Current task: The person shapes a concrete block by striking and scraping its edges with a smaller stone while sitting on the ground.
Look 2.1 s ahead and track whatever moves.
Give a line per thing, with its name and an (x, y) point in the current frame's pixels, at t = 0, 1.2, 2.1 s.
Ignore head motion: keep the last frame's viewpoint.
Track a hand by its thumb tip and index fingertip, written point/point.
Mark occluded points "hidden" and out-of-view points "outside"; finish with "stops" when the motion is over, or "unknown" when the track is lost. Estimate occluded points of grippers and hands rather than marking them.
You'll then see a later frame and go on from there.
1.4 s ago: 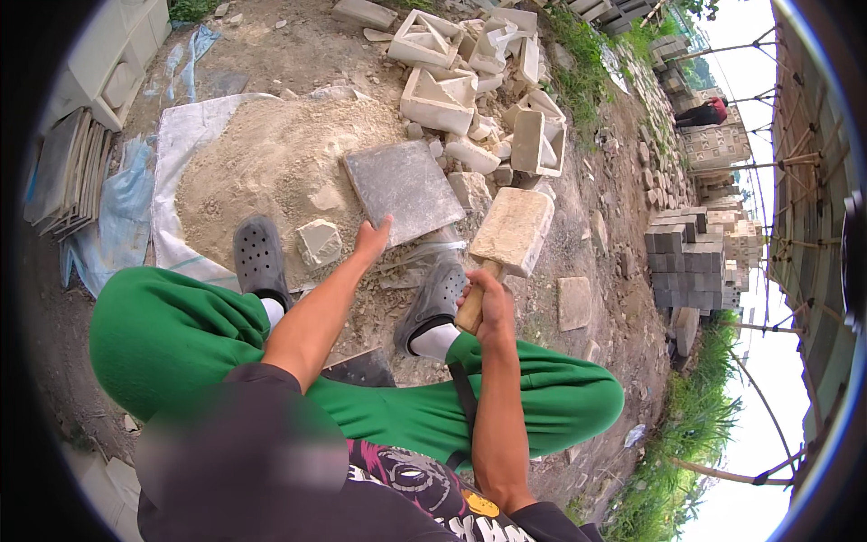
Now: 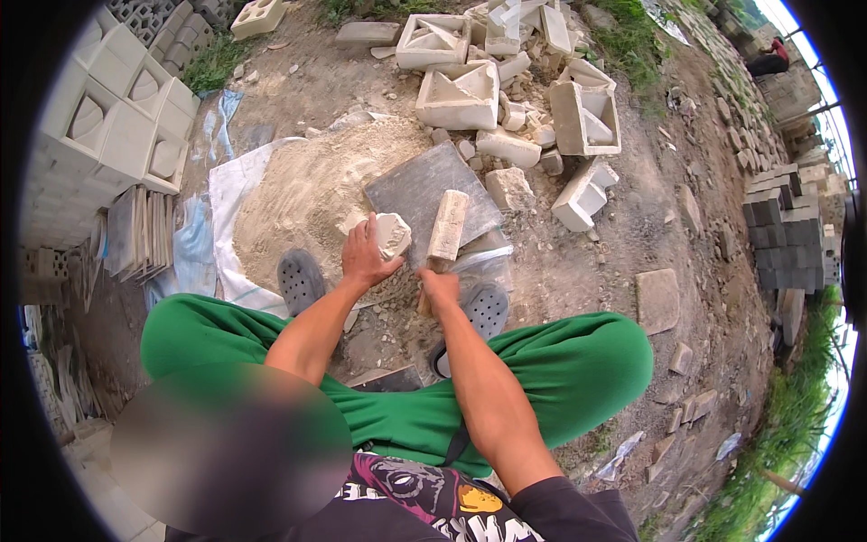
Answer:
small whitish concrete chunk: (389, 236) (413, 219) (407, 219)
left hand: (400, 260)/(371, 214) (412, 230)/(394, 193) (407, 248)/(388, 201)

